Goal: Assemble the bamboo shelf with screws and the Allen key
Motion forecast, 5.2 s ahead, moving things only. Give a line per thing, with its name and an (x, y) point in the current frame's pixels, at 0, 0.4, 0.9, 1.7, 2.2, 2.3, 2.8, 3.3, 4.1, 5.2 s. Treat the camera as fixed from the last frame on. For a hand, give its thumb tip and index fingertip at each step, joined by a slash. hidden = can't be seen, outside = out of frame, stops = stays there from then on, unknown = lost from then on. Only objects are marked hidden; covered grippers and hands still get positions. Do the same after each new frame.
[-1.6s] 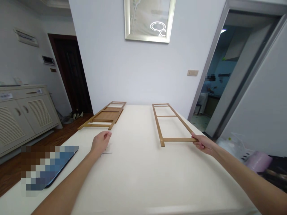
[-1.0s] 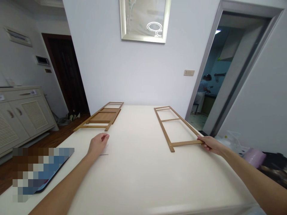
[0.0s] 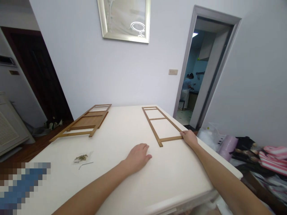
bamboo ladder-like side frame: (91, 117) (91, 117) (91, 117) (91, 117) (89, 117) (89, 118) (97, 119) (113, 119) (126, 125) (125, 127)
left hand: (150, 154)/(149, 148) (167, 154)/(163, 144) (165, 153)/(162, 148) (103, 129)/(97, 127) (93, 127)/(93, 128) (95, 127)/(95, 128) (108, 128)/(107, 129) (128, 130)/(127, 130) (142, 145)/(142, 149) (132, 149)/(134, 148)
right hand: (181, 133)/(181, 135) (183, 131)/(183, 135) (182, 130)/(184, 129) (180, 130)/(181, 133) (181, 129)/(181, 132) (178, 129)/(178, 131) (118, 127)/(118, 132) (128, 127)/(127, 131) (141, 141)/(145, 146) (151, 140)/(151, 143)

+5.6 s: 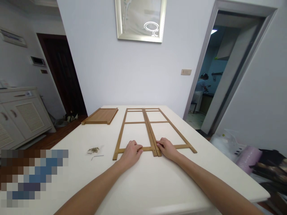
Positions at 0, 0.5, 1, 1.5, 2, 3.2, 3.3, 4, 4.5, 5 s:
silver Allen key: (97, 156) (97, 156) (97, 156) (97, 156) hidden (165, 170) (165, 169) (162, 169) stops
left hand: (142, 149)/(143, 147) (142, 149)/(143, 148) (141, 149)/(143, 148) (123, 143)/(124, 145) (98, 154)/(99, 156) (164, 169)/(163, 168) (164, 168)/(163, 166) (160, 163)/(160, 163) (155, 157)/(158, 156) (153, 155)/(155, 149)
right hand: (158, 143)/(157, 147) (158, 144)/(156, 146) (157, 142)/(154, 143) (158, 141)/(156, 140) (160, 140)/(158, 139) (161, 142)/(159, 144) (161, 142)/(159, 143) (164, 138)/(163, 139) (174, 136)/(174, 133) (177, 137)/(177, 139)

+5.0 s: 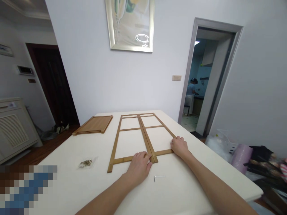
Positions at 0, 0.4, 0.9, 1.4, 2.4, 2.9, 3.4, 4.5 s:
bamboo ladder-like side frame: (157, 130) (157, 130) (157, 130) (157, 131) (167, 130) (163, 129) stops
bamboo ladder-like side frame: (130, 133) (130, 133) (130, 133) (130, 133) (130, 133) (124, 133) stops
left hand: (150, 162)/(151, 156) (150, 162)/(151, 156) (150, 162)/(151, 156) (142, 156)/(143, 155) (138, 155)/(140, 157) (138, 152)/(139, 155) (108, 135)/(107, 133) (105, 133)/(107, 133)
right hand: (173, 141)/(174, 143) (173, 141)/(174, 143) (175, 143)/(175, 143) (183, 143)/(181, 141) (188, 139)/(188, 139) (166, 139)/(167, 136) (163, 140)/(163, 137) (158, 144)/(157, 143)

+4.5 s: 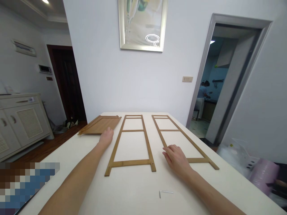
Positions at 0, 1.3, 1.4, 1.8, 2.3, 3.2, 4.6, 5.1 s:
solid bamboo shelf panel: (101, 125) (153, 130) (151, 128) (135, 129) (128, 134) stops
left hand: (109, 133)/(111, 134) (139, 152)/(140, 141) (127, 143)/(125, 134) (117, 151)/(116, 150) (113, 158)/(114, 154) (113, 159)/(116, 151) stops
right hand: (165, 151)/(164, 150) (162, 139)/(160, 134) (161, 139)/(159, 133) (152, 141)/(150, 135) (150, 147)/(147, 139) (150, 159)/(148, 157) (151, 161)/(151, 161) (151, 161)/(151, 161)

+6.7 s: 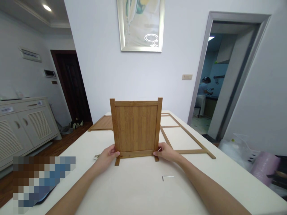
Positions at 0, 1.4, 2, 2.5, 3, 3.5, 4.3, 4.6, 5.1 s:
solid bamboo shelf panel: (136, 128) (136, 140) stops
left hand: (121, 152)/(123, 146) (122, 149)/(121, 153) (122, 152)/(119, 154) (124, 157)/(118, 148) (124, 157)/(120, 149) (109, 151)/(110, 144) (107, 146)/(105, 138) (119, 149)/(118, 154) (124, 157)/(121, 152)
right hand: (154, 153)/(153, 153) (153, 150)/(155, 145) (154, 151)/(155, 147) unknown

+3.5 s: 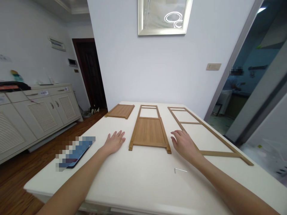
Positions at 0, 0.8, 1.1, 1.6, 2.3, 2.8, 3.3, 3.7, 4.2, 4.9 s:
bamboo ladder-like side frame: (149, 118) (149, 118) (149, 118) (149, 118) (149, 118) (147, 119) (142, 119) (138, 117) (132, 115) (136, 114)
solid bamboo shelf panel: (149, 131) (149, 131) (149, 131) (150, 132) (153, 132) (161, 131) (168, 127) stops
left hand: (124, 137)/(124, 131) (122, 132)/(120, 125) (133, 137)/(131, 141) (137, 144)/(134, 140) (141, 149)/(136, 139) (130, 143)/(131, 136) (123, 131)/(120, 129) (118, 123)/(115, 121) (117, 113)/(115, 110) (131, 120)/(129, 119)
right hand: (173, 136)/(171, 134) (179, 138)/(176, 136) (176, 139)/(175, 142) (169, 140)/(171, 145) (173, 141)/(173, 143) (176, 137)/(179, 140) (185, 132)/(187, 131) (194, 126)/(197, 129) unknown

